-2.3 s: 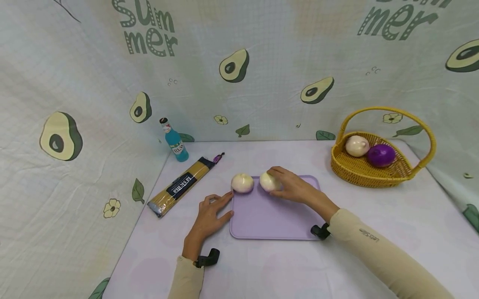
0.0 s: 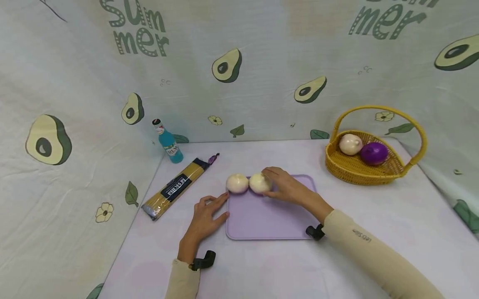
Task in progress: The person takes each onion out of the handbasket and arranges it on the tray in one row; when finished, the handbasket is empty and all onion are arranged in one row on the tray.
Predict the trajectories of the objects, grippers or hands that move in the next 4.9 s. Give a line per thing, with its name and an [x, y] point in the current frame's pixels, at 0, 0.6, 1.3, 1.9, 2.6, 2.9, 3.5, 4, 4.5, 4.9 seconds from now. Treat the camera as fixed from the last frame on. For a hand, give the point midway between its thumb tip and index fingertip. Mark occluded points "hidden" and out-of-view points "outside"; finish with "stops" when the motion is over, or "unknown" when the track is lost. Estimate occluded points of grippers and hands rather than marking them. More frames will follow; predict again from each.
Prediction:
right hand: [265, 185] [278, 181] [293, 178] [305, 176] [313, 171] [318, 168] [330, 165] [339, 162] [343, 160] [345, 157]

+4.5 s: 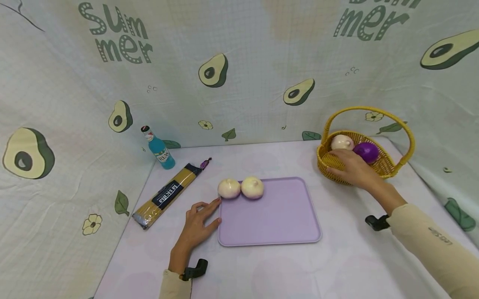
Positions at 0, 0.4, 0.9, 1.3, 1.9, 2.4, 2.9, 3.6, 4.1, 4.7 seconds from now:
right hand: [333, 161] [335, 159] [339, 153] [343, 151] [343, 147] [343, 144] [344, 142] [339, 145] [339, 148] [340, 152]

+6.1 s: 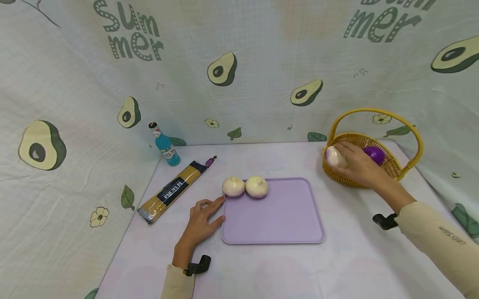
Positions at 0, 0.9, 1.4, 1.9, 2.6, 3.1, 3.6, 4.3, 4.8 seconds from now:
pinkish white onion: [337, 157] [326, 161] [320, 165] [314, 168] [305, 173] [299, 176] [293, 179] [286, 182] [281, 183]
right hand: [339, 157] [329, 162] [322, 166] [316, 169] [306, 175] [301, 179] [295, 181] [287, 184] [282, 186]

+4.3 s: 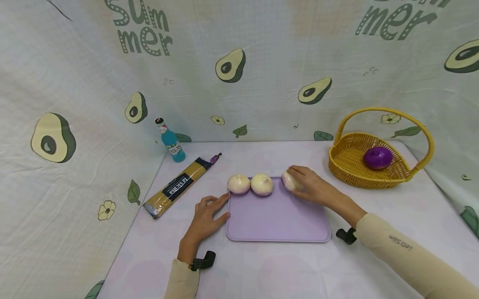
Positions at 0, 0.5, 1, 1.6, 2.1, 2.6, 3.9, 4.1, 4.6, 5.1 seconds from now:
right hand: [293, 182] [288, 184] [284, 184] [286, 183] [300, 176] [323, 168] [370, 152] [374, 151] [379, 152] [377, 155]

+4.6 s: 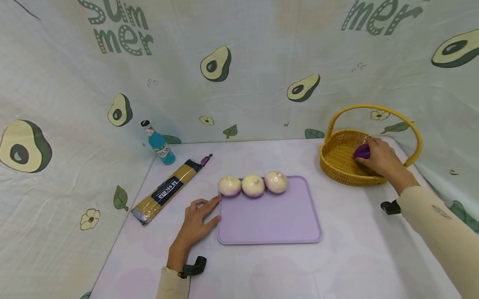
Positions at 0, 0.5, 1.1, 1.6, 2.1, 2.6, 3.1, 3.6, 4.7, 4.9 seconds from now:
purple onion: [367, 153] [364, 153] [359, 154] [357, 156] [353, 156] [349, 158] [344, 159] [338, 160] [317, 170] [314, 171]
right hand: [369, 149] [367, 152] [361, 152] [360, 154] [357, 155] [351, 157] [346, 158] [341, 159] [319, 171] [316, 172]

